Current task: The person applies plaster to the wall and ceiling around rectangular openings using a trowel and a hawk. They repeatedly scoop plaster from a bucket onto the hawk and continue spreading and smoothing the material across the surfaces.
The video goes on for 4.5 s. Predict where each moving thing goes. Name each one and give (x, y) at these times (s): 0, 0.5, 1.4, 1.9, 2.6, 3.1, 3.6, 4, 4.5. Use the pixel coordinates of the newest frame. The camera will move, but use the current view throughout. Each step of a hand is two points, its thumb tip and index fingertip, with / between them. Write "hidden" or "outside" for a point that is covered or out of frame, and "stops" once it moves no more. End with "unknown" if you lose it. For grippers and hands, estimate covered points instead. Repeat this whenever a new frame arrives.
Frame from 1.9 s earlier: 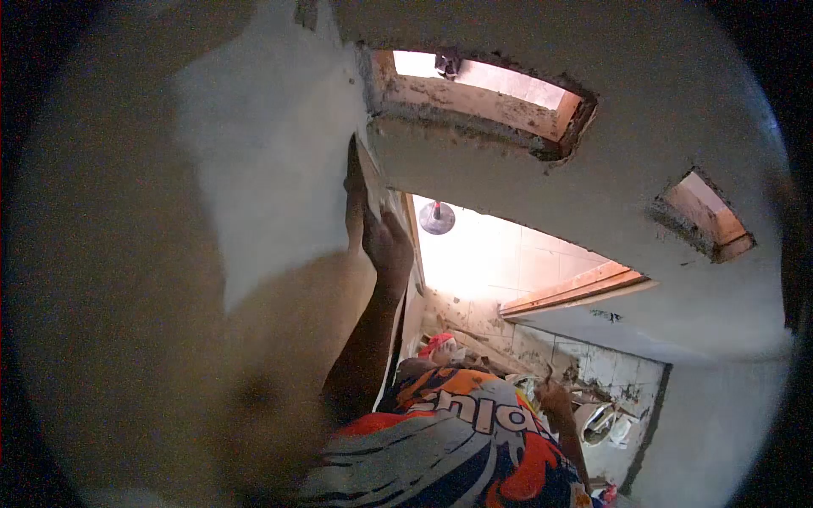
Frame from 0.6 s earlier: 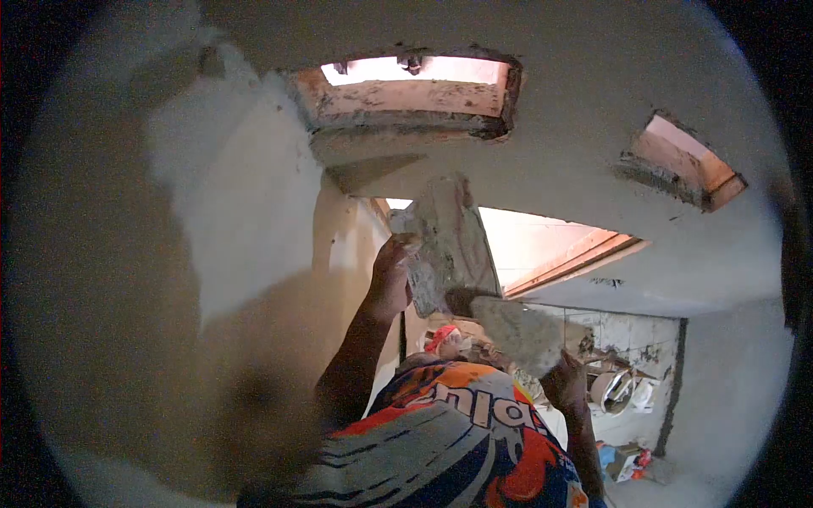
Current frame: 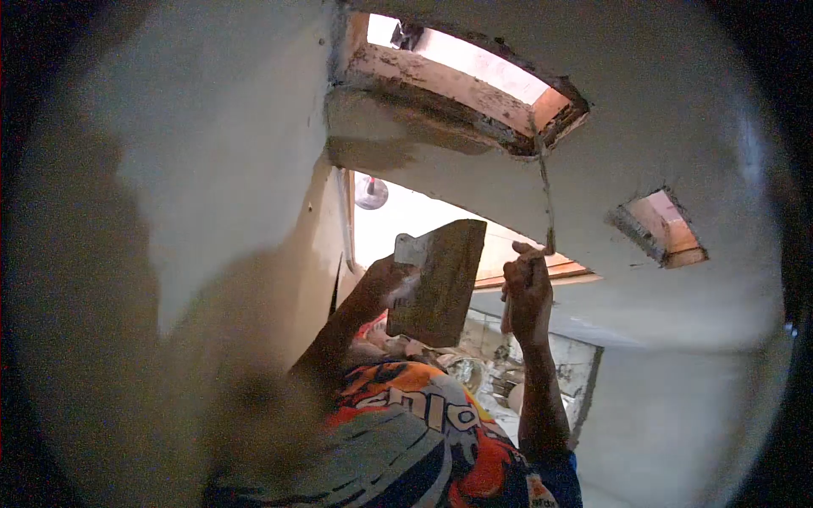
rectangular plastering hawk: (438, 282) (428, 279) (426, 290) (426, 291) (422, 287) (406, 286) (408, 291) (405, 292) (401, 292)
pointed trowel with wooden handle: (547, 210) (581, 223) (581, 166) (635, 132) (577, 217) (544, 213) (554, 189) (565, 187) (561, 193)
left hand: (415, 273)/(416, 267) (406, 265)/(413, 260) (410, 276)/(413, 275) (406, 280)/(411, 273) (402, 271)/(409, 269) (381, 266)/(391, 261) (388, 274)/(393, 262) (381, 273)/(391, 268) (382, 272)/(390, 270)
right hand: (514, 262)/(518, 249) (547, 293)/(552, 288) (638, 258)/(637, 237) (644, 262)/(641, 241) (608, 298)/(609, 280) (534, 289)/(531, 275) (543, 264)/(542, 254) (552, 263)/(552, 250) (553, 265)/(550, 252)

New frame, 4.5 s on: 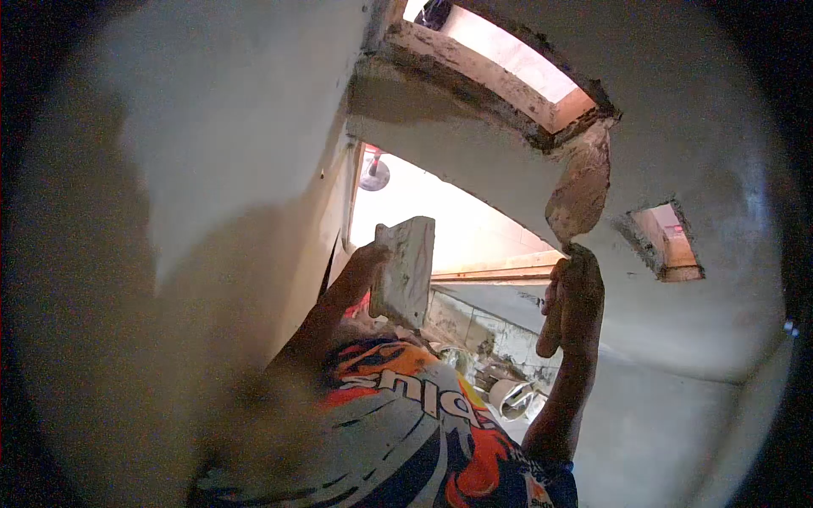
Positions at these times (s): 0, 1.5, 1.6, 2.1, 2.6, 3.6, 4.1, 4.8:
rectangular plastering hawk: (404, 272) (395, 270) (397, 270) (396, 274) (394, 276) (397, 255) (402, 262) (505, 265)
pointed trowel with wooden handle: (581, 190) (536, 216) (545, 214) (541, 187) (534, 175) (440, 269) (474, 310) (505, 339)
left hand: (387, 249)/(395, 248) (371, 246)/(382, 247) (373, 246)/(384, 244) (383, 247)/(394, 245) (383, 249)/(393, 247) (381, 252)/(388, 249) (388, 234)/(402, 241) (502, 244)/(497, 238)
right hand: (566, 259)/(562, 247) (538, 277)/(511, 270) (544, 265)/(518, 257) (544, 232)/(520, 221) (543, 211)/(517, 198) (468, 333)/(461, 326) (487, 367)/(482, 356) (521, 372)/(531, 360)

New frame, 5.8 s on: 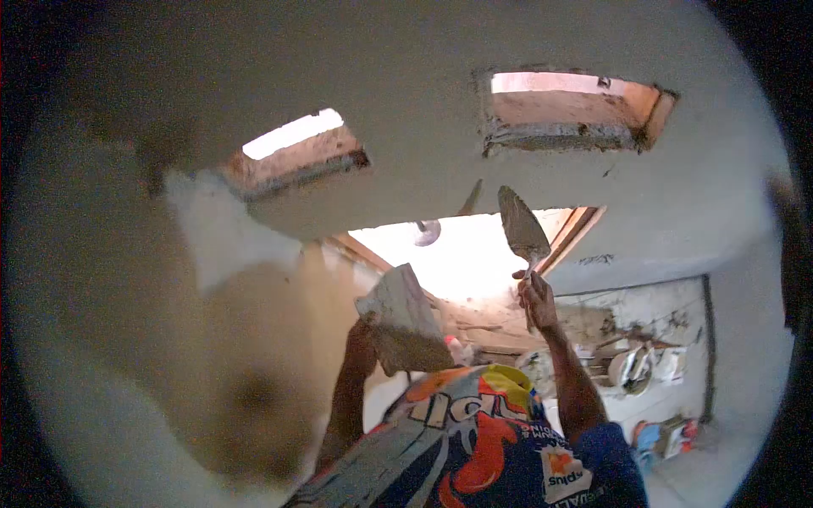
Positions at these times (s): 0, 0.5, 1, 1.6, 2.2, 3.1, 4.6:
rectangular plastering hawk: (403, 321) (417, 317) (409, 321) (411, 317) (418, 316) (429, 309) (427, 306)
pointed trowel with wooden handle: (523, 227) (551, 177) (569, 173) (562, 169) (654, 183) (650, 184) (645, 194)
left hand: (381, 320)/(383, 311) (392, 309)/(399, 301) (383, 314)/(392, 306) (384, 312)/(392, 303) (385, 306)/(397, 299) (400, 296)/(414, 288) (399, 293)/(412, 285)
right hand: (526, 277)/(518, 276) (584, 220)/(591, 218) (607, 219)/(610, 209) (603, 212)/(603, 198) (672, 232)/(677, 226) (636, 247)/(645, 243) (626, 258)/(627, 246)

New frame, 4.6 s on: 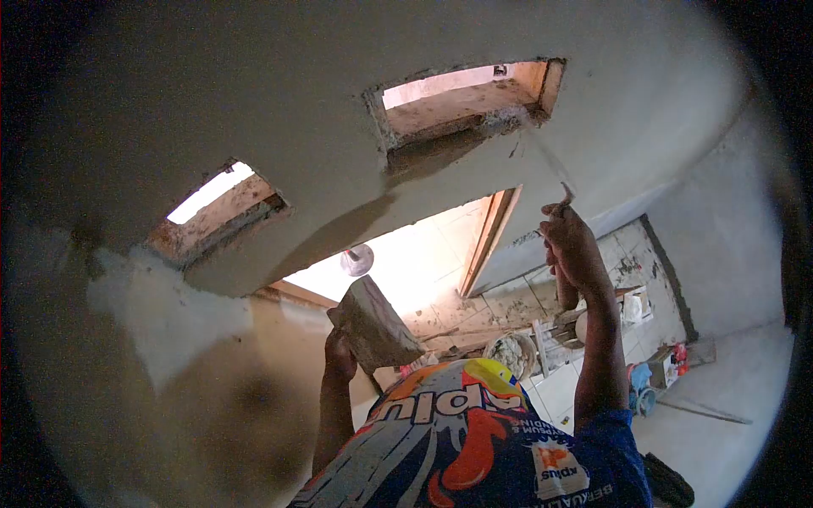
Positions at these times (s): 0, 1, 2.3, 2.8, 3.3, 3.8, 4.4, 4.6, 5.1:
rectangular plastering hawk: (375, 326) (402, 286) (417, 287) (384, 262) (392, 280) (401, 312) (427, 344) (429, 344) (421, 342)
pointed trowel with wooden handle: (550, 159) (427, 320) (480, 274) (500, 319) (503, 262) (564, 201) (596, 80) (586, 69) (553, 88)
left hand: (344, 322)/(355, 311) (367, 296)/(384, 281) (379, 266)/(394, 261) (334, 249)/(352, 242) (356, 266)/(367, 264) (381, 302)/(386, 307) (411, 336)/(413, 345) (413, 337)/(414, 347) (406, 336)/(407, 337)
right hand: (548, 222)/(547, 211) (485, 353)/(475, 350) (520, 318)/(518, 317) (535, 328)/(538, 308) (535, 293)/(537, 266) (567, 232)/(577, 216) (613, 150)/(627, 154) (605, 133)/(621, 141) (569, 162)/(590, 162)

